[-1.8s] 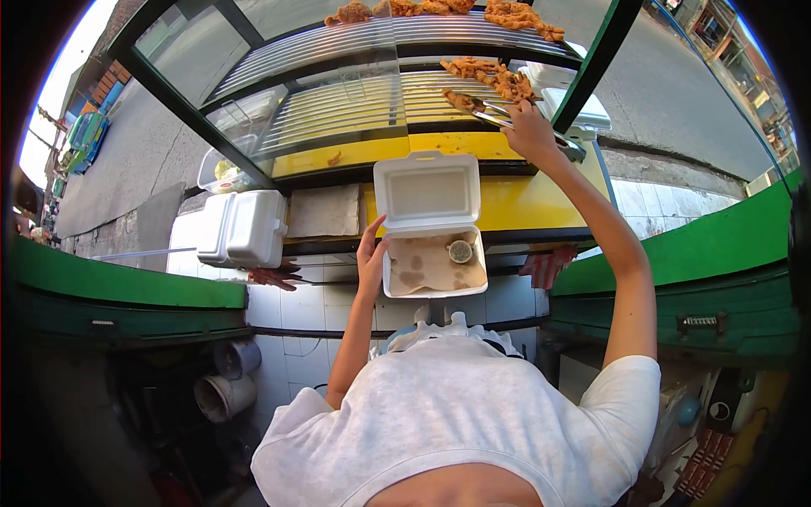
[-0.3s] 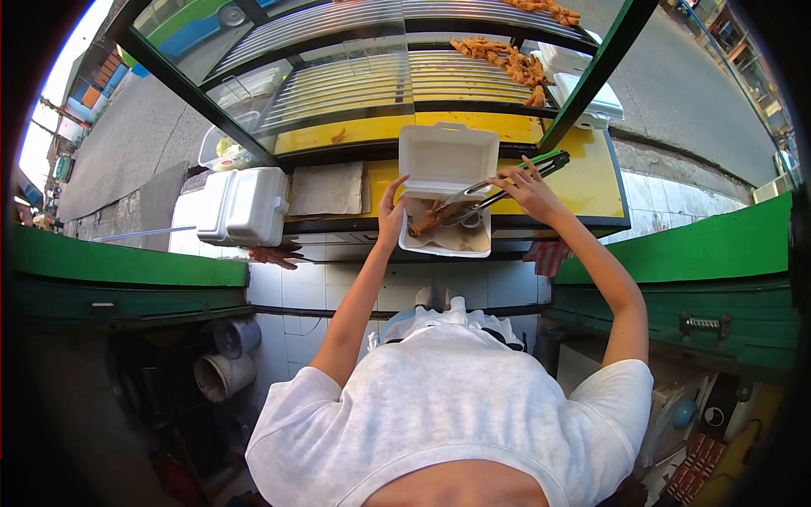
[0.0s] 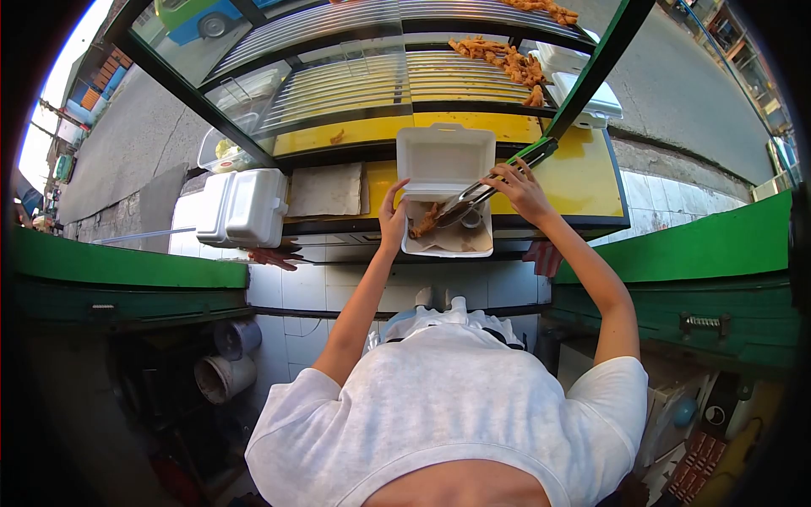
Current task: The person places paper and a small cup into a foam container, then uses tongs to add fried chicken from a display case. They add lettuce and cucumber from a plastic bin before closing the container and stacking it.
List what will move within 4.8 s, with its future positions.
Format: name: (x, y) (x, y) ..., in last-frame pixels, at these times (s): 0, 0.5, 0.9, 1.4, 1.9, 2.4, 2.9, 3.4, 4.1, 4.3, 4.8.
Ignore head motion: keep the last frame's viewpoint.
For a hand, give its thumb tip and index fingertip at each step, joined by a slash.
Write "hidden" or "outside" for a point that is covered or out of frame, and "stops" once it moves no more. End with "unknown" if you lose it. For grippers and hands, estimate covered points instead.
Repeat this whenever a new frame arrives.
metal tongs with green grips: (497, 181) (499, 177) (514, 196) (529, 225) (530, 218) (527, 212) (526, 189) (517, 176) (527, 203) (527, 201) (520, 197)
fried chicken piece: (427, 221) (442, 233) (439, 228) (438, 228) (441, 230) (440, 229) (440, 203) (439, 213) (443, 212) (442, 213) (440, 220)
right hand: (511, 188)/(484, 177) (509, 181)/(488, 172) (521, 209)/(511, 181) (525, 238)/(518, 212) (532, 230)/(513, 211) (533, 219)/(509, 206) (530, 197)/(507, 188) (524, 178)/(499, 173) (525, 210)/(505, 198) (525, 209)/(504, 198) (520, 203)/(500, 196)

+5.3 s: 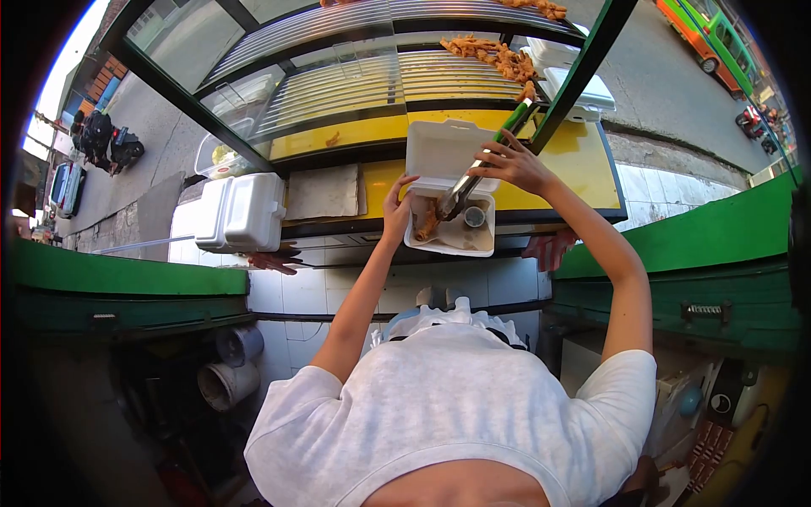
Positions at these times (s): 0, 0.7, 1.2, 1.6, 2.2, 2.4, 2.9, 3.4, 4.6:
white foam clamshell container: (451, 190) (432, 181) (433, 181) (440, 181) (402, 217) (346, 250) (240, 268) (175, 279) (175, 173)
metal tongs with green grips: (487, 157) (505, 206) (493, 223) (487, 215) (489, 217) (442, 225) (268, 262) (206, 220) (209, 134)
fried chicken piece: (428, 222) (422, 216) (421, 215) (419, 217) (390, 257) (348, 293) (245, 305) (181, 311) (167, 199)
left hand: (414, 192)/(417, 177) (398, 196)/(396, 181) (399, 196)/(398, 183) (405, 194)/(404, 179) (369, 243)/(361, 226) (321, 287)/(309, 274) unknown
right hand: (494, 171)/(468, 172) (510, 222)/(510, 197) (488, 236)/(488, 219) (488, 226)/(484, 210) (501, 232)/(496, 208) (457, 238)/(447, 215) (287, 276)/(270, 249) (217, 239)/(215, 214) (208, 140)/(207, 136)

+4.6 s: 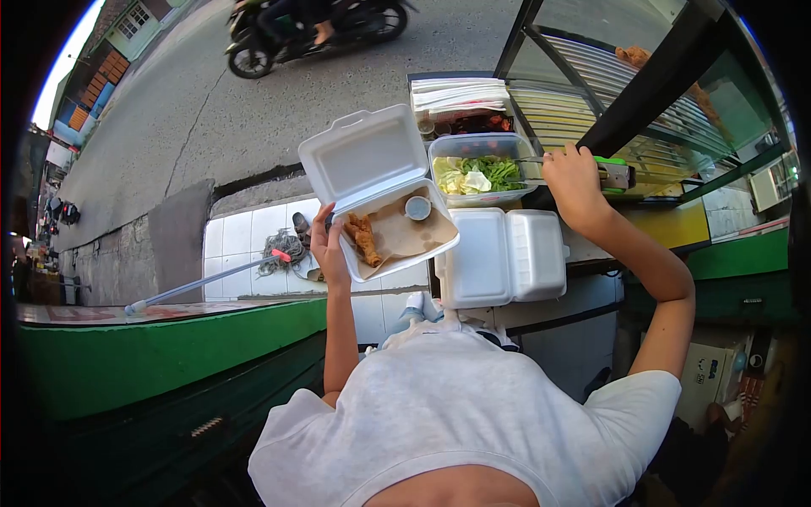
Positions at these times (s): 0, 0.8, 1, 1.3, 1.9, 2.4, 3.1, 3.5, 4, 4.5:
metal tongs with green grips: (564, 171) (520, 189) (478, 216) (487, 216) (523, 179) (511, 179) (476, 205) (497, 185) (511, 173) (524, 169)
green lettuce leaf: (502, 172) (433, 154) (398, 206) (404, 220) (397, 223) (402, 227) (411, 224) stops
small pale cabbage piece: hidden hidden hidden hidden hidden (458, 170) (410, 196) (386, 230) stops
pale cabbage leaf: hidden hidden hidden hidden hidden hidden hidden hidden (458, 171) (454, 149)
right hand: (560, 180)/(552, 171) (548, 213)/(543, 191) (514, 229)/(507, 220) (510, 228)/(506, 210) (528, 194)/(533, 163) (509, 190)/(510, 175) (505, 222)/(504, 205) (514, 214)/(511, 166) (512, 185)/(509, 165) (539, 190)/(536, 165)

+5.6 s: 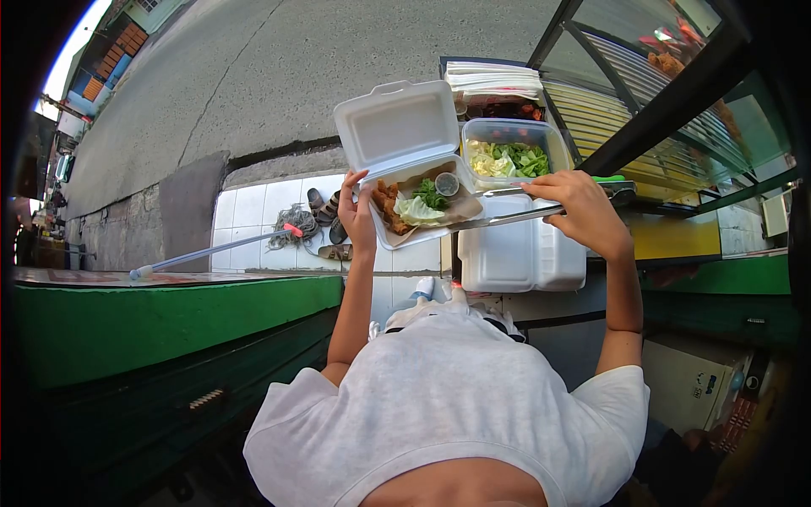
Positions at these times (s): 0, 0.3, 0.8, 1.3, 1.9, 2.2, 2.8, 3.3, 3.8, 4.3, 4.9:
white foam clamshell container: (408, 166) (406, 166) (408, 165) (408, 165) (420, 159) (474, 190) (642, 333) (683, 318) (687, 266) (683, 250) (678, 257)
metal tongs with green grips: (535, 203) (537, 192) (533, 191) (586, 182) (560, 190) (595, 243) (655, 391) (691, 369) (719, 281) (707, 205) (705, 203)
fried chicken piece: (389, 208) (387, 208) (388, 209) (389, 206) (393, 199) (436, 225) (613, 341) (664, 322) (673, 281) (674, 275) (672, 285)
green lettuce leaf: (431, 195) (428, 195) (430, 194) (432, 192) (438, 191) (484, 229) (630, 358) (674, 340) (684, 287) (686, 268) (683, 273)
small pale cabbage piece: (402, 205) (401, 205) (402, 205) (406, 204) (410, 200) (451, 233) (616, 351) (666, 331) (676, 285) (678, 275) (676, 283)
pale cabbage leaf: (422, 213) (421, 213) (420, 212) (429, 206) (434, 207) (475, 245) (619, 366) (667, 345) (680, 295) (684, 277) (682, 282)
left hand: (366, 186)/(364, 172) (365, 186)/(363, 173) (365, 188)/(364, 174) (365, 185)/(366, 173) (373, 176)/(373, 162) (420, 194)/(422, 179) (622, 316)/(629, 307) (671, 303)/(677, 298) (674, 262)/(676, 254) (670, 262)/(670, 254) (667, 276)/(667, 267)
right hand: (548, 218)/(529, 187) (554, 203)/(534, 179) (544, 201)/(523, 183) (592, 195)/(587, 165) (561, 207)/(559, 178) (594, 277)/(620, 246) (637, 412)/(663, 399) (679, 389)/(696, 378) (713, 297)/(718, 290) (687, 197)/(686, 184) (680, 199)/(675, 187)

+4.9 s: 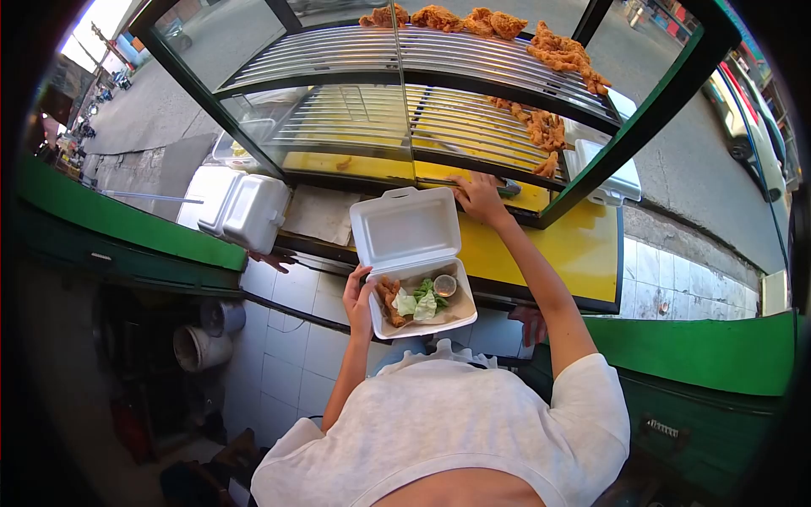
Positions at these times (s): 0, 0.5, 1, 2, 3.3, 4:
white foam clamshell container: (412, 264) (403, 267) (398, 268) (432, 259) (435, 248) (442, 251)
fried chicken piece: (389, 300) (377, 304) (370, 304) (398, 290) (411, 261) hidden
green lettuce leaf: (428, 293) (419, 299) (411, 300) (440, 293) hidden hidden
small pale cabbage piece: (404, 303) (391, 306) (383, 306) (411, 294) hidden hidden
pale cabbage leaf: (424, 307) (411, 313) (405, 314) (430, 307) (436, 267) hidden
sliding glass panel: (323, 86) (323, 86) (324, 80) (507, 100) (493, 104) (493, 104)
left hand: (372, 282)/(369, 268) (359, 282)/(358, 267) (355, 281)/(353, 267) (383, 263)/(387, 251) (383, 224)/(392, 209) (436, 266)/(415, 229)
right hand: (454, 191)/(452, 176) (401, 136)/(392, 130) (350, 127)/(341, 125) (507, 149)/(509, 158) (453, 263)/(456, 257) (468, 268)/(484, 249)

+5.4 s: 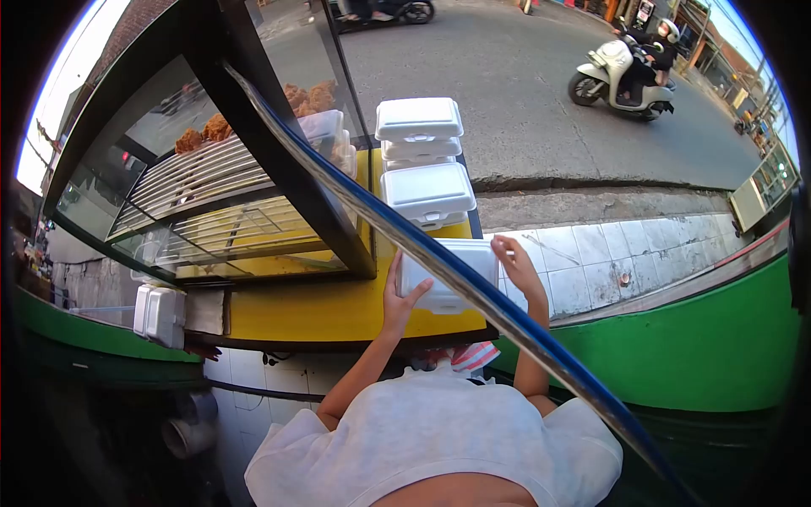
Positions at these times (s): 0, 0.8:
right hand: (492, 244)/(496, 238) (446, 182)/(459, 174)

